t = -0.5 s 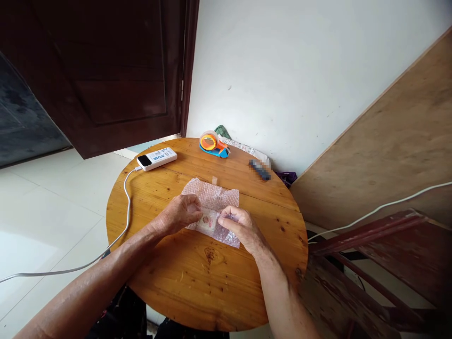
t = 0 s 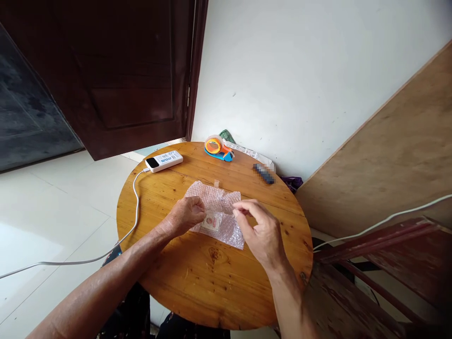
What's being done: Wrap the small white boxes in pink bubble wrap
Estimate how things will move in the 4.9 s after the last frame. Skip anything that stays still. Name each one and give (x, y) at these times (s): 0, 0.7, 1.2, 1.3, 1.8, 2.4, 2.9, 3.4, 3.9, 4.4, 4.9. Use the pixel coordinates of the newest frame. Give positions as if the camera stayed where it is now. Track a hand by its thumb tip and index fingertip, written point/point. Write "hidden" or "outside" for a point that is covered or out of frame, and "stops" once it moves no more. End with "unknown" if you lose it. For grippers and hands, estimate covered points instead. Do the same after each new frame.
pink bubble wrap sheet: (215, 213) (207, 205) (210, 204) (213, 204) (217, 215) (219, 215) (212, 207) stops
left hand: (202, 215)/(202, 214) (180, 210)/(174, 204) (193, 212)/(190, 212) (200, 214)/(197, 214) (205, 220)/(208, 223) (207, 221)/(212, 221) (209, 222)/(211, 224) (206, 225)/(211, 208) (211, 222)/(211, 206) (207, 225)/(214, 213) (209, 223)/(216, 223)
right hand: (233, 211)/(228, 210) (206, 230)/(202, 223) (207, 228)/(203, 222) (208, 227)/(203, 217) (232, 224)/(237, 208) (233, 225)/(231, 230) (217, 214)/(217, 220) (217, 228)/(210, 215) (221, 226)/(216, 206) (219, 213)/(211, 214) (225, 206)/(226, 203)

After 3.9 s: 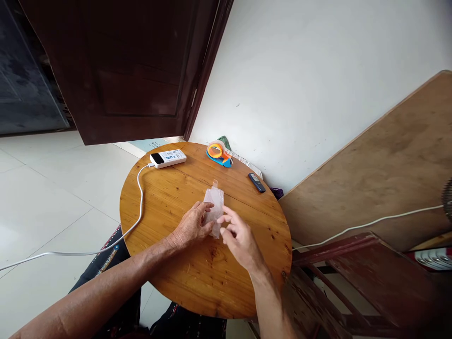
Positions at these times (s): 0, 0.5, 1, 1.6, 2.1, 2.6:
pink bubble wrap sheet: (214, 209) (215, 208) (215, 207) (216, 204) (213, 222) (212, 225)
left hand: (213, 222)/(214, 208) (209, 224)/(217, 214) (212, 223)/(218, 223) (210, 224)/(217, 223) (211, 225)/(211, 203) (211, 223)/(211, 217)
right hand: (224, 226)/(220, 208) (222, 215)/(214, 215) (227, 209)/(226, 206) (217, 206)/(218, 209) (221, 221)/(214, 219) (214, 227)/(213, 219)

